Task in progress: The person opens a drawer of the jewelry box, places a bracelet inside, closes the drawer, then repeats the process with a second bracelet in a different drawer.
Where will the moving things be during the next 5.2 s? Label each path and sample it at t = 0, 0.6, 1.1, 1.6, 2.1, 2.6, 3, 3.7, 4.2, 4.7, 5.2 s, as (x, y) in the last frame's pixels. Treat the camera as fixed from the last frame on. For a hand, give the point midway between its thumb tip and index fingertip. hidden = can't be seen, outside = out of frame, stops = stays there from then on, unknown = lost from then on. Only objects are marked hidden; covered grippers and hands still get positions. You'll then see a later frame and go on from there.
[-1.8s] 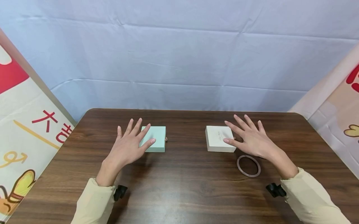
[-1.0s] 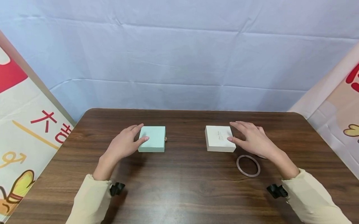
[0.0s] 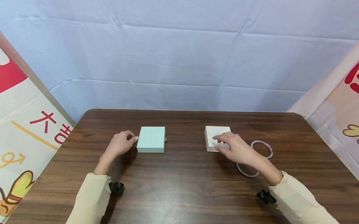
right hand: (219, 143) (213, 151) (210, 154) (201, 149) (192, 145) (186, 144) (180, 144) (175, 141) stops

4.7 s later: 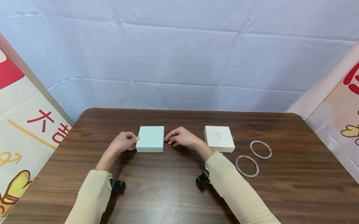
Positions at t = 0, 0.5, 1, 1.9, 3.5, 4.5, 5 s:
tan black-lined drawer of the mint jewelry box: (164, 139) (164, 139) (164, 139) (165, 139) (169, 139) (170, 139) (172, 139)
right hand: (172, 140) (172, 140) (173, 140) (176, 140) (183, 141) (187, 141) (189, 141)

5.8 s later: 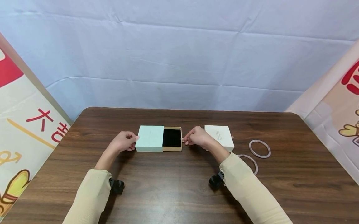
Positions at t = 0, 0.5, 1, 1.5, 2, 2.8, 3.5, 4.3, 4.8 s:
right hand: (190, 140) (192, 140) (195, 140) (196, 140) (196, 140) (193, 139) (198, 132) (209, 128) (218, 127)

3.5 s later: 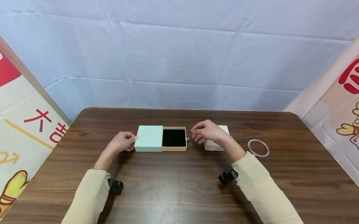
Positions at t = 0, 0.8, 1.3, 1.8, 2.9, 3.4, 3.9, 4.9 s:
right hand: (197, 132) (208, 128) (217, 127) (225, 128) (241, 142) (244, 148) (244, 151) (245, 153)

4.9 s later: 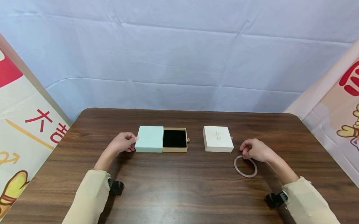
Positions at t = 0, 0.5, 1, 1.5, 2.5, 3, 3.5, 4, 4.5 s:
pale lilac bangle bracelet: (246, 166) (243, 165) (241, 164) (240, 163) (240, 162) (240, 161) (240, 160) (237, 156) hidden

